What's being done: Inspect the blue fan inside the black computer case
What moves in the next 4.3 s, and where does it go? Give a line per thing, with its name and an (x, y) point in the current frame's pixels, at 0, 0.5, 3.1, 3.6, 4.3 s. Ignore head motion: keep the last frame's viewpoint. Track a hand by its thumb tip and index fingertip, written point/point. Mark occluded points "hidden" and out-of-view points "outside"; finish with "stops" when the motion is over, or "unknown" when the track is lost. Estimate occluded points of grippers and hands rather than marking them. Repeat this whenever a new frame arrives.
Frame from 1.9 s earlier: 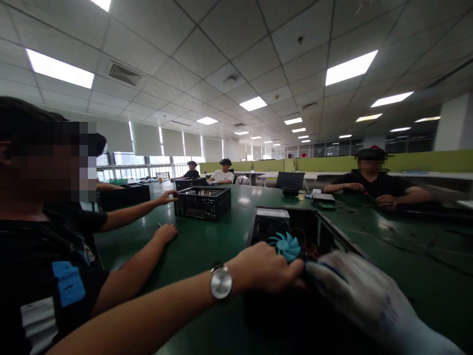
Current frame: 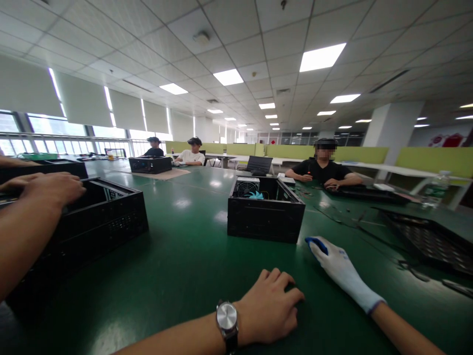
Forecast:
right hand: (310, 242)/(310, 242) (311, 247)/(308, 245) (324, 243)/(322, 242) (330, 249)/(328, 246) (348, 264)/(335, 260)

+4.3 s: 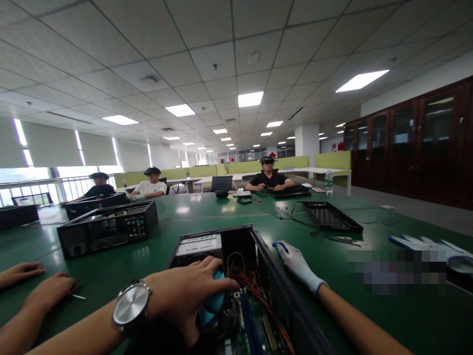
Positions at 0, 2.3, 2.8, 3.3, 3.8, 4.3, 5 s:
black computer case with blue fan: (229, 301) (229, 301) (229, 301) (223, 262) (220, 223) stops
left hand: outside/(238, 286) (210, 330)/(247, 283) unknown

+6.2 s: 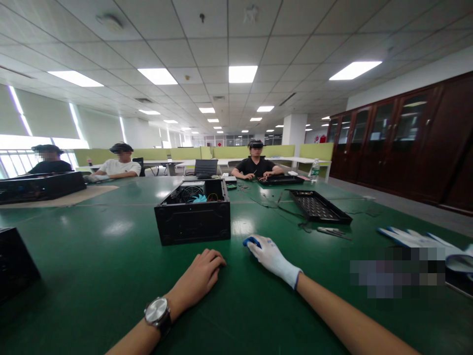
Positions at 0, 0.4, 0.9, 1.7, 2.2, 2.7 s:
black computer case with blue fan: (194, 212) (194, 212) (194, 212) (193, 215) (185, 270) (197, 304)
left hand: (219, 269)/(226, 267) (221, 268)/(226, 268) (213, 236)/(217, 229) (208, 207)/(200, 213) (217, 335)/(209, 297) unknown
right hand: (252, 249)/(247, 244) (252, 246)/(246, 242) (249, 237)/(248, 238) (260, 231)/(260, 226) (260, 230)/(259, 226) (259, 235)/(257, 228)

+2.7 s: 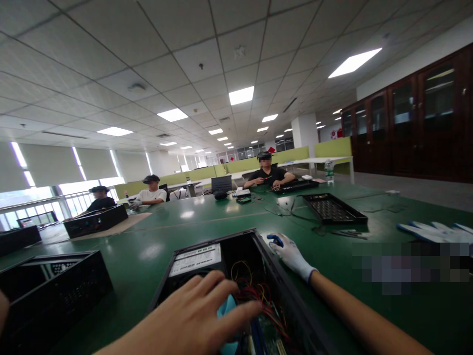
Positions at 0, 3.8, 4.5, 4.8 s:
black computer case with blue fan: (225, 306) (228, 287) (221, 223) (221, 223)
right hand: (271, 242)/(269, 236) (201, 341)/(203, 304) (270, 240)/(271, 237) (266, 235)/(268, 234)

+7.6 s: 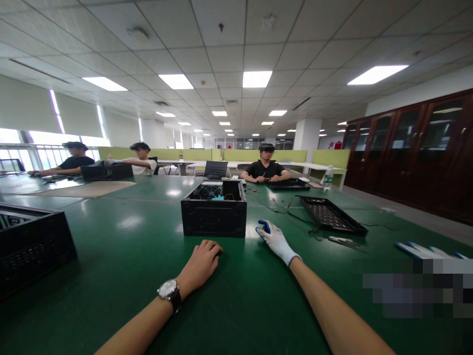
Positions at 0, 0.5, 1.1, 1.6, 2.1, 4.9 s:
black computer case with blue fan: (214, 208) (214, 208) (216, 209) (208, 258) (213, 301) (213, 301)
left hand: (217, 256)/(223, 253) (221, 203)/(221, 196) (223, 203)/(213, 209) (226, 277)/(212, 258) outside/(220, 306) (173, 339)/(233, 286)
right hand: (258, 229)/(259, 222) (261, 230)/(261, 220) (263, 229)/(263, 220) (263, 229)/(262, 222) (265, 225)/(266, 224) (255, 219)/(244, 205)

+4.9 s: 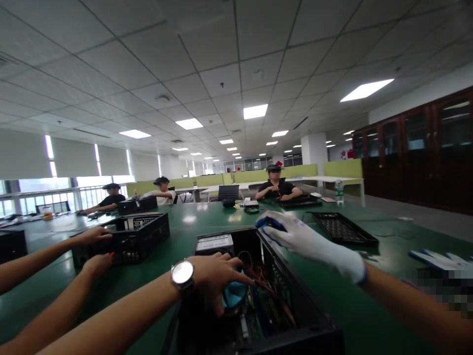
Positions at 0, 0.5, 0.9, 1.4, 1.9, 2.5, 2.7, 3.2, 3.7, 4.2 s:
black computer case with blue fan: (242, 301) (238, 305) (235, 262) (233, 236) (232, 232) stops
left hand: (218, 318)/(254, 284) outside/(261, 327) unknown

